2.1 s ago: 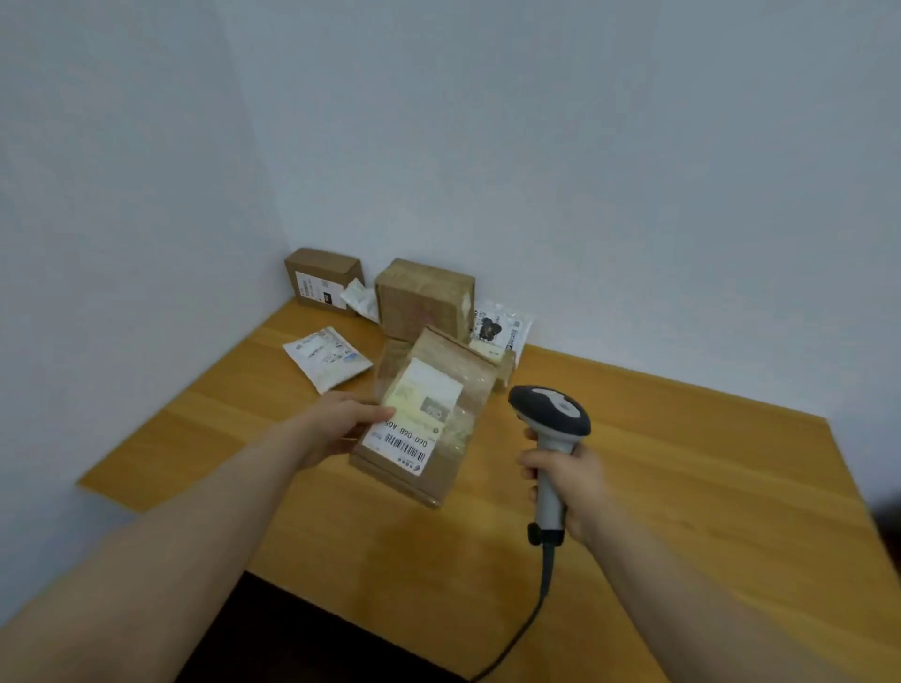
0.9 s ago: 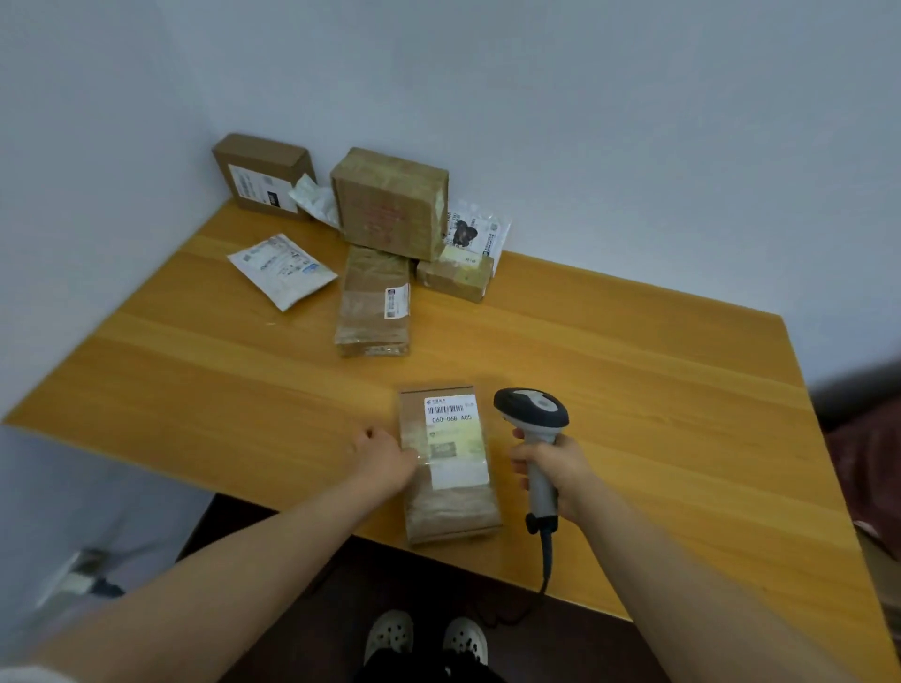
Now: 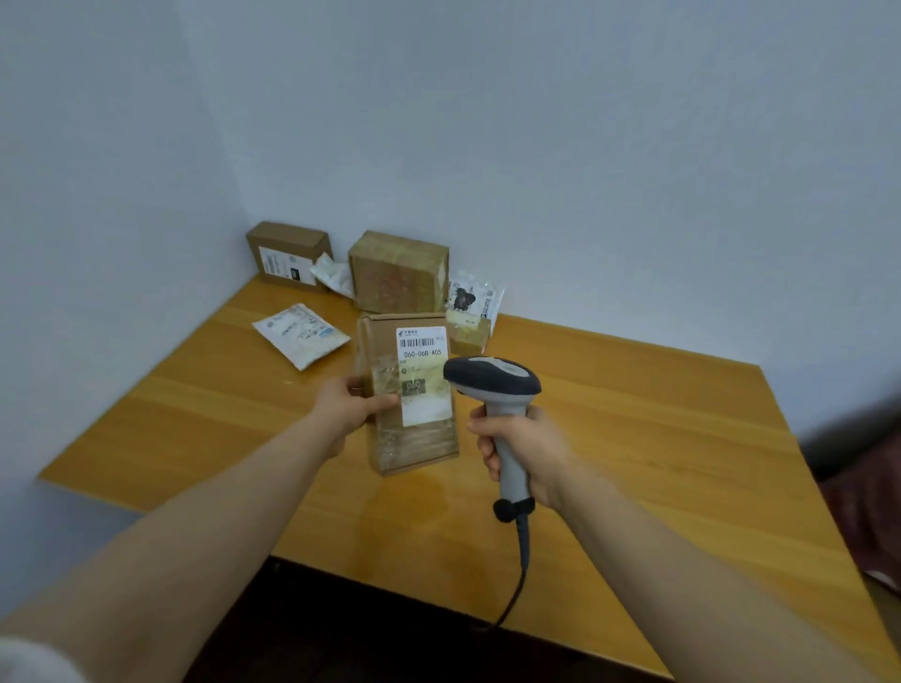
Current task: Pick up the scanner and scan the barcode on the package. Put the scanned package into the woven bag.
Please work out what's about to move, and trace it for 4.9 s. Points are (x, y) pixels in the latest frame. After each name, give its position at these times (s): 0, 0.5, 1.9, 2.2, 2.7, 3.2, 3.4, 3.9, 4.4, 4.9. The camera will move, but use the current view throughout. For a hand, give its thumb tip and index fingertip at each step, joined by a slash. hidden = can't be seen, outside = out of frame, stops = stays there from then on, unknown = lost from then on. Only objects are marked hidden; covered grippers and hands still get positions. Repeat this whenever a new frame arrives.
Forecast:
gray and black barcode scanner: (504, 408) (505, 395) outside outside outside outside outside outside outside outside
flat cardboard box with white and yellow label: (410, 391) (403, 387) outside outside outside outside outside outside outside outside
red woven bag: (867, 514) (867, 514) (867, 514) (867, 514) outside outside outside outside outside outside
left hand: (399, 399)/(371, 384) (393, 391)/(369, 375) outside outside outside outside outside outside outside outside
right hand: (466, 429)/(475, 431) (466, 419)/(481, 421) outside outside outside outside outside outside outside outside

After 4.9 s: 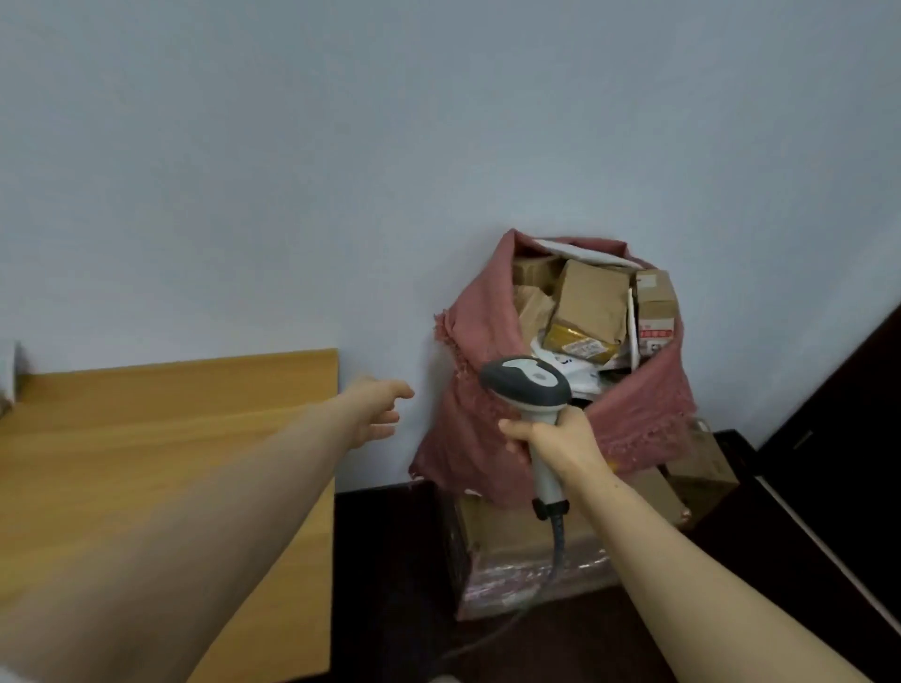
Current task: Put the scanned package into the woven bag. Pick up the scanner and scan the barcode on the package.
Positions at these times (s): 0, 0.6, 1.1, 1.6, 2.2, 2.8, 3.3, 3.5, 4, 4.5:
gray and black barcode scanner: (536, 414) (49, 543) outside outside outside outside outside outside outside outside
left hand: (413, 390)/(396, 391) outside outside outside outside outside outside outside outside outside
right hand: (503, 428)/(512, 436) outside outside outside outside outside outside outside outside outside

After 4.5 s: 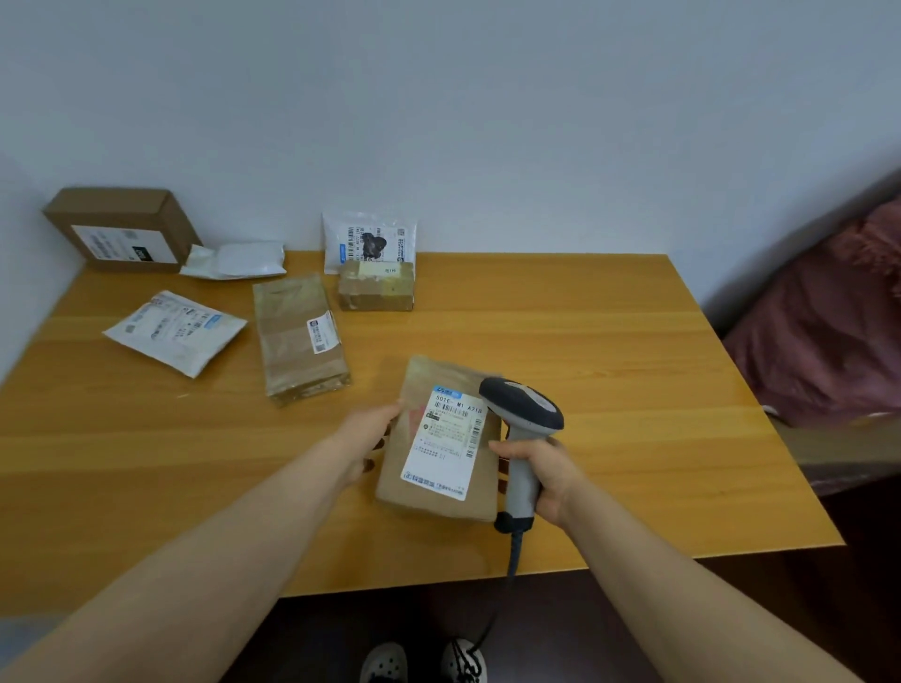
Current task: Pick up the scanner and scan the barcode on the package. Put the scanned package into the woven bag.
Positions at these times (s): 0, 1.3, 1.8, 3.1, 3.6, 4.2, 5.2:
gray and black barcode scanner: (522, 437) (503, 348) (509, 354) outside outside outside outside
large taped cardboard box with blue and white label: (443, 439) (365, 308) (367, 312) outside outside outside outside
red woven bag: (824, 331) (824, 331) (824, 331) (824, 331) outside outside outside
left hand: (410, 402)/(410, 426) (359, 320)/(342, 293) (363, 322)/(347, 298) outside outside outside outside
right hand: (481, 451)/(496, 440) (454, 379)/(473, 376) (456, 382)/(478, 383) outside outside outside outside

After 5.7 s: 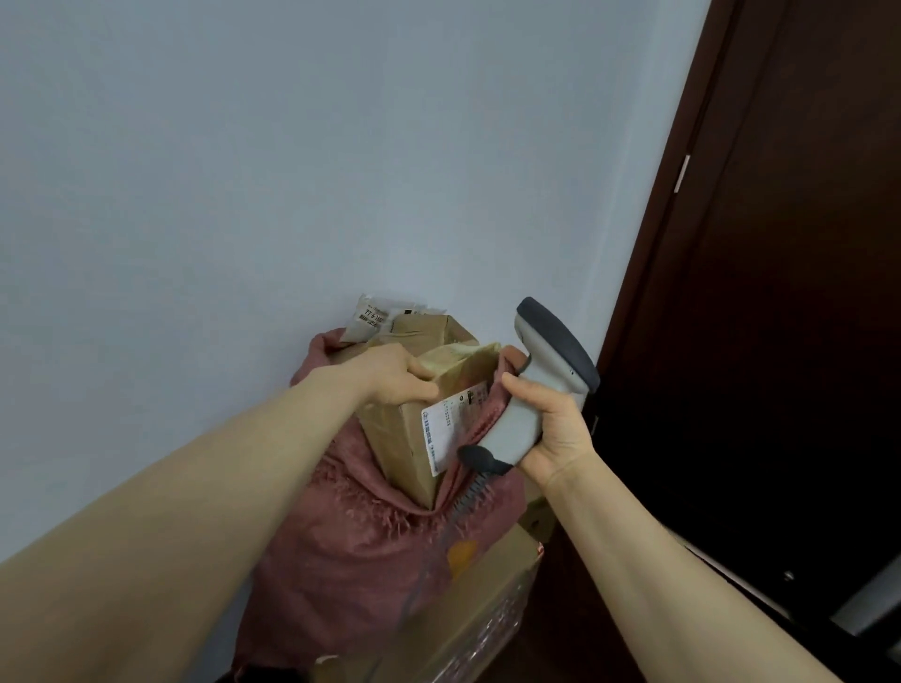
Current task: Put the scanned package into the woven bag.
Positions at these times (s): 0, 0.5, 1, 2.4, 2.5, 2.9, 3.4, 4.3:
gray and black barcode scanner: (539, 380) (454, 368) (449, 369) (463, 406) (477, 399) (539, 379) (542, 391) (486, 395)
large taped cardboard box with blue and white label: (429, 420) (343, 412) stops
red woven bag: (380, 528) (369, 522) (349, 483) (349, 470) (355, 465) (405, 462) (432, 451) (407, 450)
left hand: (436, 397)/(436, 394) (330, 436)/(307, 454) (199, 358)/(209, 350) (266, 322)/(248, 325) (304, 311)/(289, 312) (446, 338)/(471, 330) (476, 332)/(464, 338) (368, 310)/(361, 318)
right hand: (498, 383)/(500, 357) (415, 389)/(421, 366) (408, 386)/(413, 373) (425, 406)/(442, 402) (437, 397)/(455, 394) (521, 389)/(502, 378) (511, 394)/(498, 382) (453, 402)/(463, 387)

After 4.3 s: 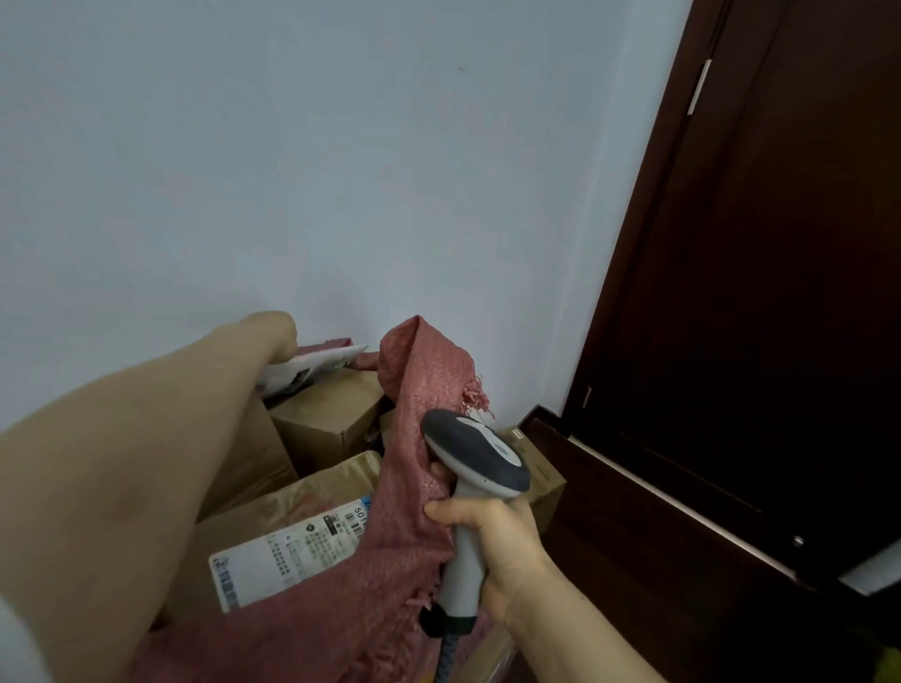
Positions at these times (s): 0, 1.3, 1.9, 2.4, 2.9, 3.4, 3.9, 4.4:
gray and black barcode scanner: (473, 497) (430, 479) (377, 480) (377, 486) (325, 535) (423, 544) outside hidden
red woven bag: (352, 591) (307, 615) outside outside outside outside outside hidden
left hand: (278, 339)/(271, 350) (174, 318)/(160, 330) (82, 373)/(26, 352) outside outside outside outside unknown
right hand: (417, 528)/(433, 479) (366, 508)/(392, 461) (316, 522)/(332, 477) (315, 533)/(335, 488) (260, 592)/(273, 554) (355, 584)/(379, 534) outside unknown

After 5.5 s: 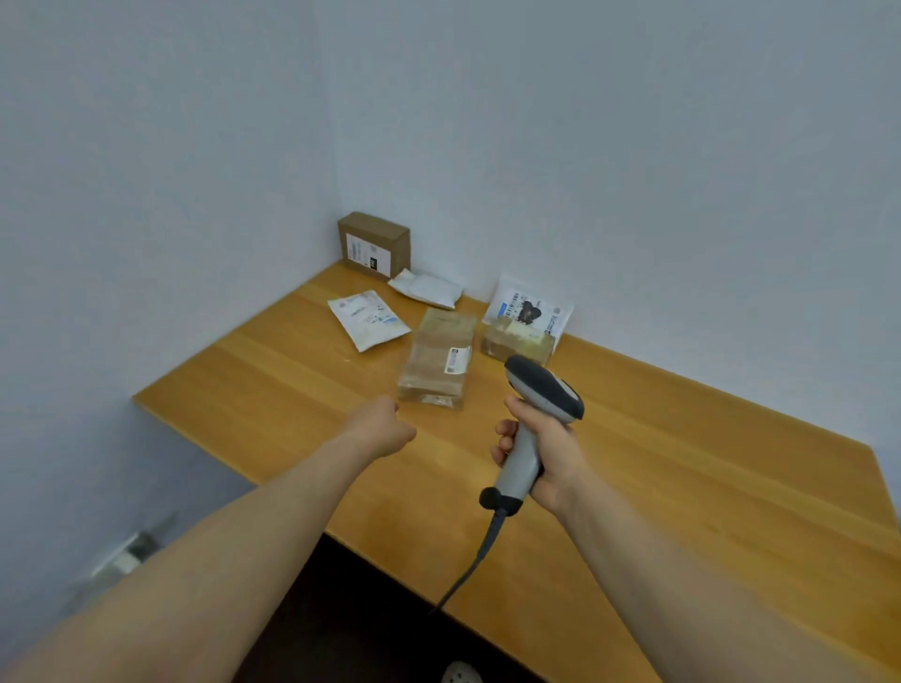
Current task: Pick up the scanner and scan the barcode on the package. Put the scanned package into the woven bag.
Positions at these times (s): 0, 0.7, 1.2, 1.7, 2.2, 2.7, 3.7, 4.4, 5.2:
gray and black barcode scanner: (536, 420) (420, 322) (411, 334) (383, 335) (361, 359) (355, 335) (459, 354) outside hidden
white mailer pouch printed 2009: (367, 320) (358, 293) (343, 313) (316, 302) (276, 302) (273, 279) (367, 295) outside outside
left hand: (409, 425)/(394, 399) (356, 298)/(337, 288) (360, 330)/(357, 323) (311, 321)/(320, 318) (267, 312)/(266, 308) (268, 286)/(263, 280) (368, 304)/(370, 301) outside outside
right hand: (500, 403)/(501, 411) (397, 315)/(399, 323) (389, 330)/(392, 337) (351, 333)/(361, 339) (327, 381)/(338, 373) (321, 361)/(330, 357) (416, 353)/(433, 351) outside outside

